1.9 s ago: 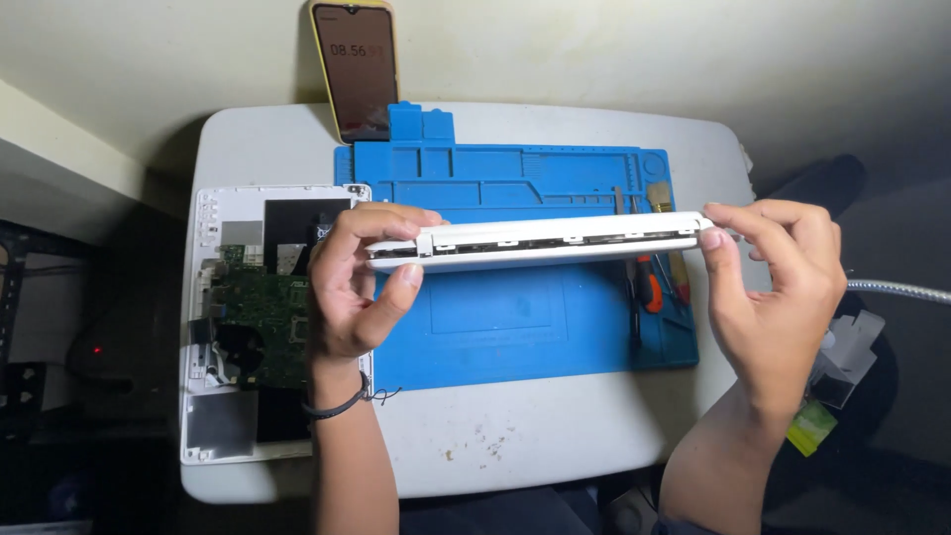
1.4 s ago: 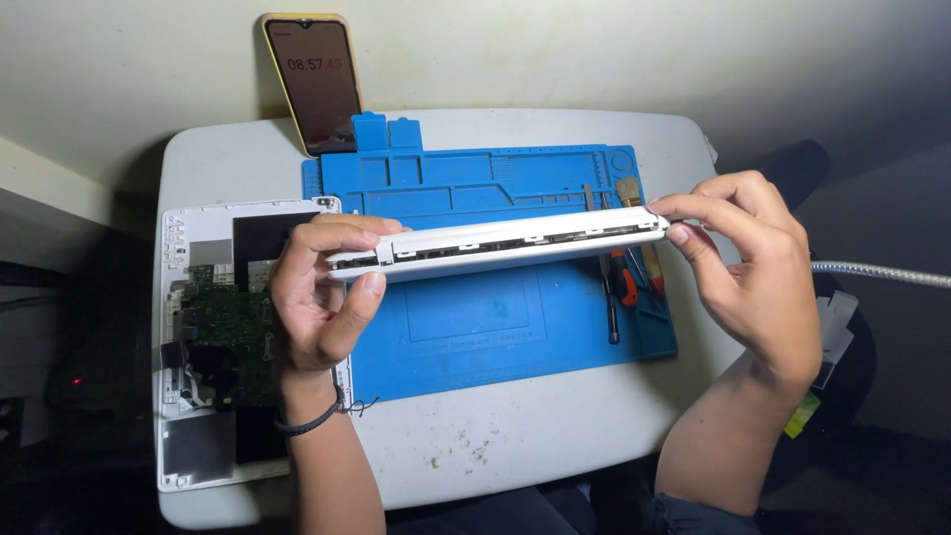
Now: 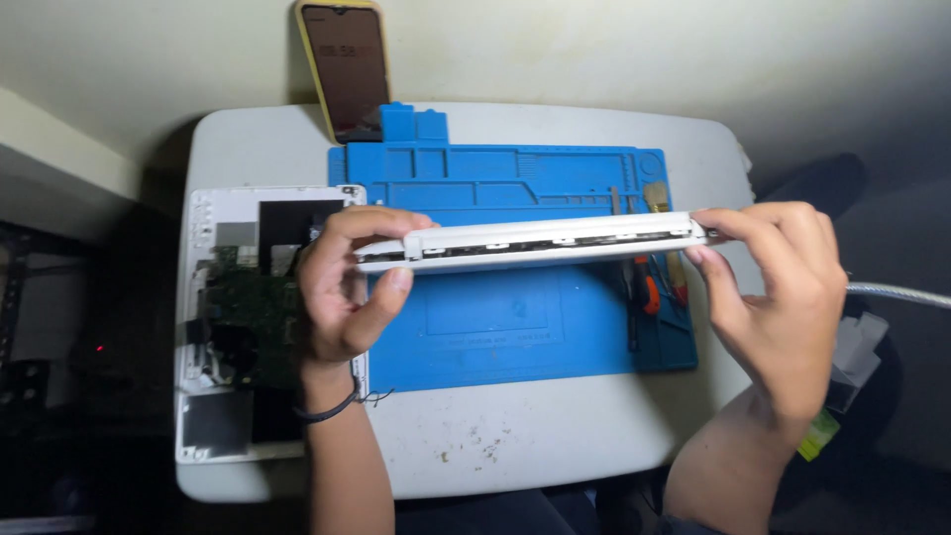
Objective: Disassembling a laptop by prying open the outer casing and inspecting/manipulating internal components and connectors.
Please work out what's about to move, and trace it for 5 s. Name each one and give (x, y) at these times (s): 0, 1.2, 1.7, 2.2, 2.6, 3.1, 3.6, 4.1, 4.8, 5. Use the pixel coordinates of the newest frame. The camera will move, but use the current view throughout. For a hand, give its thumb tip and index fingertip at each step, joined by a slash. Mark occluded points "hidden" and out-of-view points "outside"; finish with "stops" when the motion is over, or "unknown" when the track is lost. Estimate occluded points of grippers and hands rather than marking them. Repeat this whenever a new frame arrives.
white ASUS laptop: (532, 245) (492, 259) (469, 261) (469, 265) (483, 260) (509, 280) (514, 286) (512, 289) (510, 289) (502, 280)
small white hinge cover: (413, 245) (409, 246) (397, 251) (408, 243) (421, 247) (477, 233) (476, 249) (471, 255) (426, 282) (424, 273)
small white hinge cover: (695, 227) (587, 246) (560, 257) (569, 255) (593, 255) (620, 272) (627, 280) (626, 284) (636, 276) (629, 270)
left hand: (403, 270)/(403, 231) (391, 279)/(386, 236) (397, 286)/(372, 255) (394, 274)/(357, 259) (396, 280)/(365, 261) (410, 301)/(377, 290) (404, 322)/(379, 299) (398, 323)/(377, 302) (398, 315)/(377, 292) (397, 305)/(375, 281)
right hand: (698, 233)/(700, 218) (470, 243)/(471, 232) (412, 266)/(402, 244) (428, 250)/(411, 231) (427, 250)/(431, 239) (480, 231)/(489, 233) (478, 246)/(488, 243) (477, 252)/(483, 251) (436, 284)/(437, 276) (431, 278)/(438, 269)

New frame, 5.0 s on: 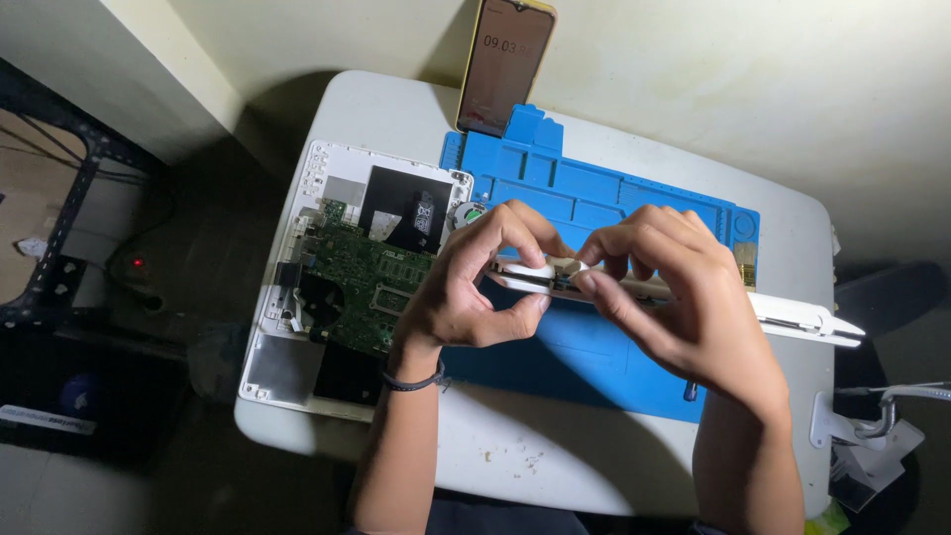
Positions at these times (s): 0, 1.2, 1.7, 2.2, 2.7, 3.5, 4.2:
white ASUS laptop: (666, 299) (672, 280) (675, 269) (677, 264) (680, 266) (679, 273) (670, 275)
small white hinge cover: (576, 272) (569, 243) (560, 235) (563, 231) (561, 227) (599, 305) (626, 361)
small white hinge cover: (825, 321) (832, 301) (835, 291) (838, 287) (843, 288) (859, 285) (831, 288)
left hand: (539, 296)/(534, 268) (546, 270)/(548, 245) (546, 258)/(555, 230) (548, 253)/(551, 228) (546, 258)/(543, 230) (563, 254)/(544, 218) (558, 259)/(540, 223)
right hand: (585, 279)/(591, 272) (580, 243)/(574, 240) (572, 229)/(574, 230) (572, 245)/(572, 227) (565, 236)/(560, 222) (612, 338)/(607, 329) (836, 295)/(822, 273)

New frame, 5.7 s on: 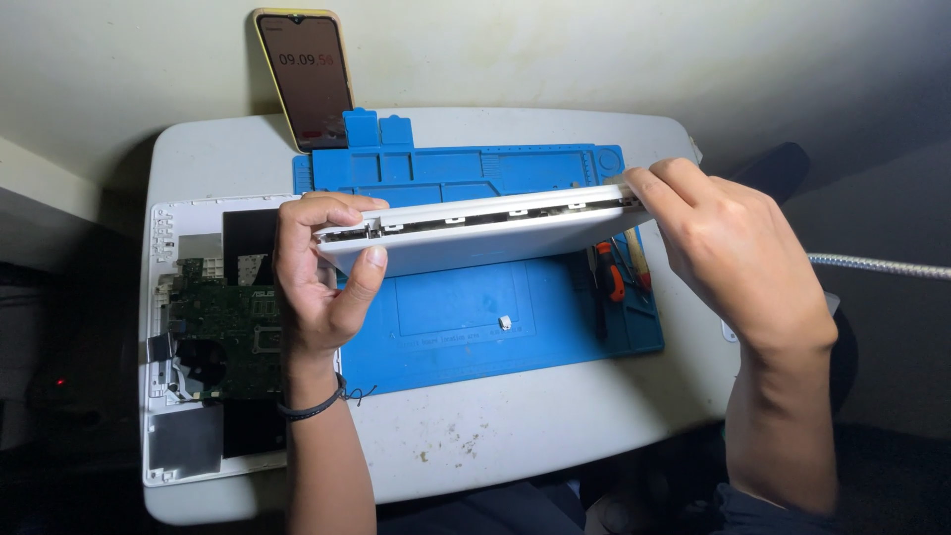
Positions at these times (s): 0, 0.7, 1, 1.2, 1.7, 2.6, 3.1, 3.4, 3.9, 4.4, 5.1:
white ASUS laptop: (483, 232) (482, 232) (480, 229) (479, 228) (479, 231) (491, 226) (498, 217) (480, 228) (486, 288) (488, 285) (474, 275)
small white hinge cover: (627, 193) (637, 200) (594, 195) (593, 197) (586, 200) (548, 270) (530, 302) stops
left hand: (375, 249)/(351, 221) (373, 250)/(352, 222) (371, 247)/(350, 218) (373, 248)/(349, 220) (370, 249)/(349, 221) (379, 241)/(355, 208) (353, 220)/(360, 206) (322, 192)/(337, 197) (357, 226)/(354, 213) (368, 227)/(362, 224) (353, 243)/(356, 205)
right hand: (690, 200)/(641, 185) (674, 199)/(664, 199) (682, 212)/(643, 188) (622, 207)/(618, 168) (591, 204)/(585, 196) (509, 312)/(506, 315) (578, 235)/(619, 213) (599, 211)/(619, 180) (579, 352)/(568, 271) (591, 343)/(581, 279) (530, 347)/(524, 313)

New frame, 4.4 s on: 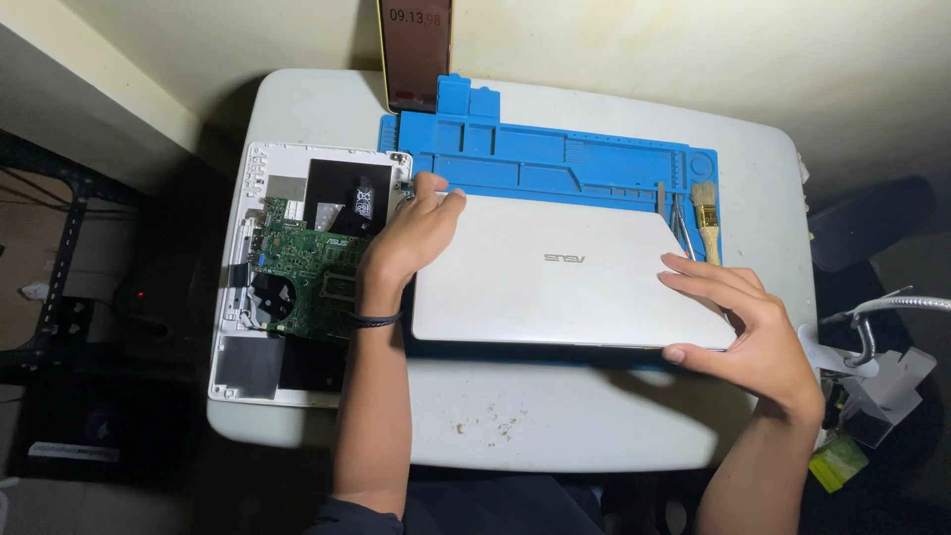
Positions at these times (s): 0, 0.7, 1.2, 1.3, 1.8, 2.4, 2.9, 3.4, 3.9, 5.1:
white ASUS laptop: (563, 270) (553, 257) (571, 228) (574, 222) (591, 214) (591, 215) (592, 219) (583, 231) (572, 235) (564, 216)
left hand: (454, 192)/(444, 189) (437, 206)/(442, 169) (474, 242)/(475, 216) (487, 244)/(489, 215) (507, 229)/(501, 210) (509, 178)/(454, 155) (494, 178)/(424, 211) (484, 232)/(500, 184) (485, 220)/(492, 179) (515, 239)/(517, 199)
right hand: (662, 349)/(664, 281) (602, 339)/(602, 304) (627, 268)/(629, 255) (634, 247)/(631, 242) (661, 247)/(669, 247) (628, 254)/(671, 260) (622, 266)/(658, 270) (632, 287)/(649, 301) (650, 303)/(631, 318) (621, 331)/(612, 340)

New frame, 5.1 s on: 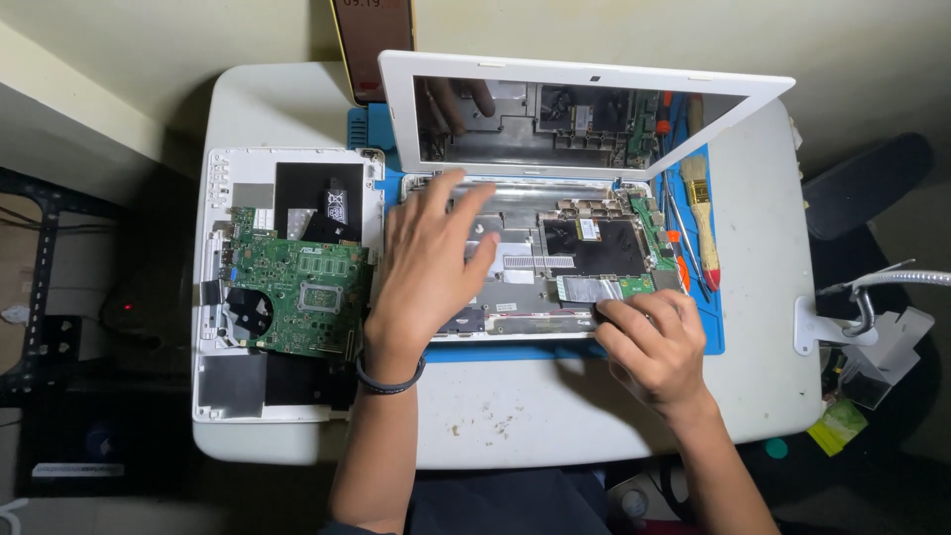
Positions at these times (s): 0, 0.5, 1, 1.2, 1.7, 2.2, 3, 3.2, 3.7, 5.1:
white ASUS laptop: (542, 208) (536, 200) (544, 205) (538, 209) (546, 195) (544, 193) (543, 174) stops
small wireless card: (587, 229) (587, 229) (587, 225) (628, 226) (739, 230) hidden hidden hidden hidden hidden
left hand: (491, 236)/(491, 193) (514, 338)/(517, 295) (505, 344)/(518, 293) (505, 347)/(517, 294) (527, 333)/(514, 298) (534, 321)/(512, 305) (485, 257)/(463, 248) (482, 226)/(472, 232) (436, 199)/(439, 203) (430, 191)/(443, 201)
right hand: (609, 325)/(600, 334) (595, 328)/(610, 314) (584, 239)/(596, 214) (589, 240)/(598, 224) (771, 237)/(757, 219) (733, 237)/(700, 242) (716, 239)/(691, 219) (713, 228)/(695, 207) (720, 210)/(705, 187) (557, 318)/(545, 308)

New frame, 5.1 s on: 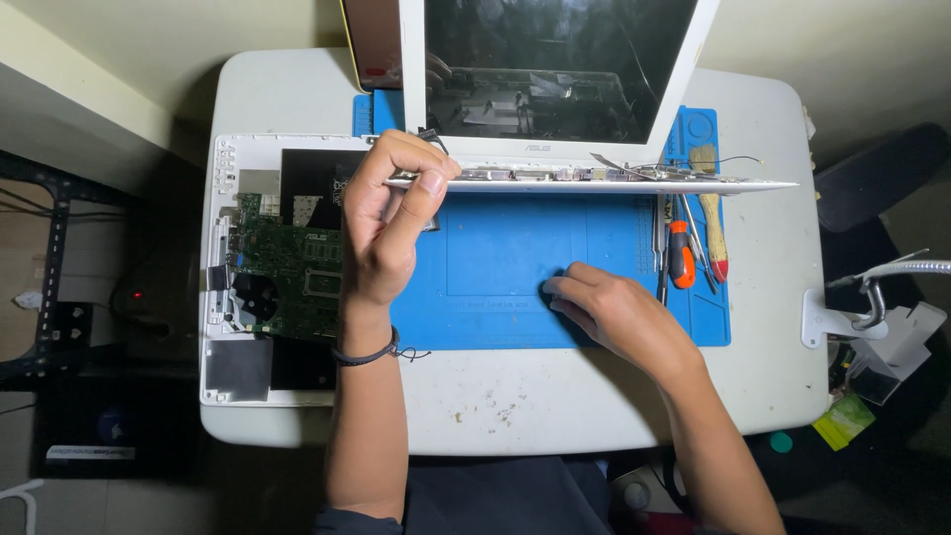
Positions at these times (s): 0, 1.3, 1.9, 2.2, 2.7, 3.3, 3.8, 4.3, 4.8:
white ASUS laptop: (553, 156) (543, 184) (542, 217) (543, 225) (540, 242) (544, 243) (556, 242) (557, 237) (556, 233)
left hand: (436, 176)/(448, 186) (439, 249)/(460, 267) (478, 263)/(481, 279) (483, 266)/(476, 278) (494, 275)/(488, 277) (519, 289)/(483, 221) (444, 228)/(443, 206) (395, 247)/(419, 210) (375, 235)/(408, 214)
right hand: (562, 307)/(550, 298) (696, 258)/(687, 261) (678, 259)/(688, 307) (675, 256)/(675, 286) (678, 270)/(682, 294) (684, 183)/(692, 165) (709, 164)/(694, 160) (715, 160)/(707, 160) (721, 162)/(714, 167)

